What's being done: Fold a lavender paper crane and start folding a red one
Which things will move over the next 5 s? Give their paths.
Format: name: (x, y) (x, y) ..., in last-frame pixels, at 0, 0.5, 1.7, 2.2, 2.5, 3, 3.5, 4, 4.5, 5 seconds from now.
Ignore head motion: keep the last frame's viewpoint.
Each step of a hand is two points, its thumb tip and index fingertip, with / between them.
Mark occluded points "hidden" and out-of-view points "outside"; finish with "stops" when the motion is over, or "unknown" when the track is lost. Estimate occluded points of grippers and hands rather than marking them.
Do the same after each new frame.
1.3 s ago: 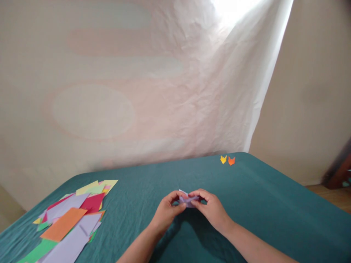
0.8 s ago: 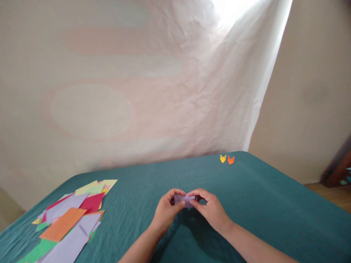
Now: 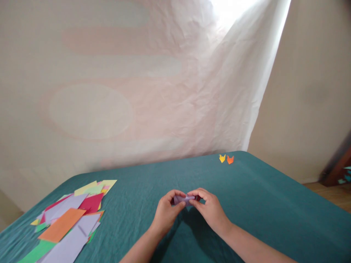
lavender origami paper: (184, 199) (184, 199) (183, 201) (185, 201) (188, 198) (188, 201) (186, 202) (187, 201) (189, 206) (190, 208)
left hand: (186, 203)/(185, 198) (185, 204)/(185, 199) (185, 200)/(183, 193) (184, 199)/(184, 190) (186, 203)/(188, 200) (188, 201)/(190, 200) (182, 198)/(187, 200) (185, 199)/(186, 200) (185, 198)/(185, 203) (187, 199)/(187, 205)
right hand: (192, 200)/(188, 196) (191, 199)/(189, 199) (189, 204)/(185, 205) (188, 206)/(188, 209) (191, 202)/(189, 203) stops

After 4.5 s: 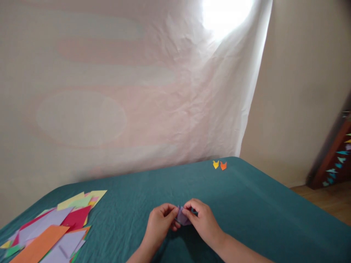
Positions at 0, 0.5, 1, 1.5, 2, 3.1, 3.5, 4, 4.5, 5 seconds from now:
lavender origami paper: (183, 217) (184, 219) (185, 222) (185, 224) (185, 222) (178, 215) (176, 211) (177, 214) (176, 214) (175, 217)
left hand: (179, 208)/(179, 214) (181, 209)/(181, 216) (182, 211)/(181, 217) (182, 212)/(182, 217) (179, 217)/(180, 216) (179, 209)/(178, 203) (181, 209)/(183, 209) (182, 210)/(183, 211) (178, 205)/(179, 208) (178, 206)/(179, 208)

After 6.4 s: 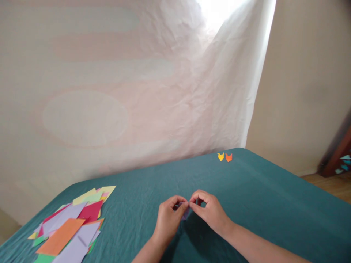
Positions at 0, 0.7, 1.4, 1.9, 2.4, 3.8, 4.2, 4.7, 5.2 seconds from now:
lavender origami paper: (185, 210) (190, 215) (192, 222) (187, 204) (186, 201) (187, 210) stops
left hand: (187, 202)/(189, 206) (185, 205)/(188, 207) (185, 209)/(186, 214) (181, 199)/(180, 204) (180, 206)/(182, 188) (181, 204)/(183, 207) (182, 204)/(183, 207) (181, 203)/(179, 197) (182, 207)/(185, 204)
right hand: (192, 203)/(192, 206) (193, 201)/(192, 204) (190, 204)/(190, 208) (193, 195)/(191, 195) (194, 199)/(193, 201) (192, 206)/(188, 207) (194, 202)/(189, 203) (193, 205)/(189, 196) (194, 209)/(188, 204)

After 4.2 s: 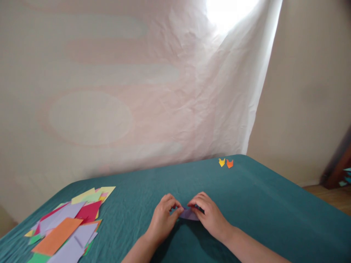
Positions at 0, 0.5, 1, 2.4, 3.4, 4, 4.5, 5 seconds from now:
lavender origami paper: (188, 214) (186, 211) (188, 213) (188, 214) (183, 209) (187, 207) (186, 209) (186, 209)
left hand: (182, 209)/(183, 212) (180, 207)/(179, 201) (182, 212)/(185, 209) (182, 215)/(186, 212) (178, 201)/(178, 194) (188, 209)/(188, 201) (188, 207)/(188, 206) (185, 204)/(187, 203)
right hand: (194, 208)/(189, 208) (193, 211)/(189, 201) (194, 215)/(188, 209) (190, 218)/(188, 213) (190, 212)/(189, 216) (193, 208)/(186, 206) (193, 207)/(191, 200) (195, 201)/(190, 202)

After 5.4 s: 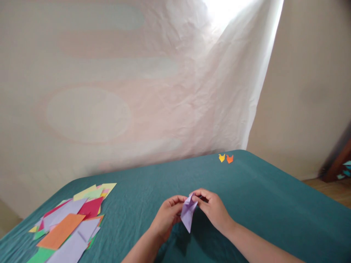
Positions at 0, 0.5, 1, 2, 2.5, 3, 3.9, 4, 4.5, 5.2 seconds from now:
lavender origami paper: (189, 212) (189, 222) (191, 223) (187, 223) stops
left hand: (189, 203)/(190, 203) (188, 201)/(189, 209) (189, 201)/(189, 209) (187, 201)/(188, 203) (187, 201)/(187, 205) (186, 204)/(186, 209) (188, 202)/(187, 210) (188, 203)/(187, 211) (189, 209)/(186, 213) (186, 209)/(187, 215)
right hand: (193, 197)/(190, 199) (191, 203)/(191, 204) (191, 201)/(190, 205) (190, 202)/(190, 208) (188, 206)/(188, 210) (188, 208)/(189, 209) (190, 205)/(190, 208) stops

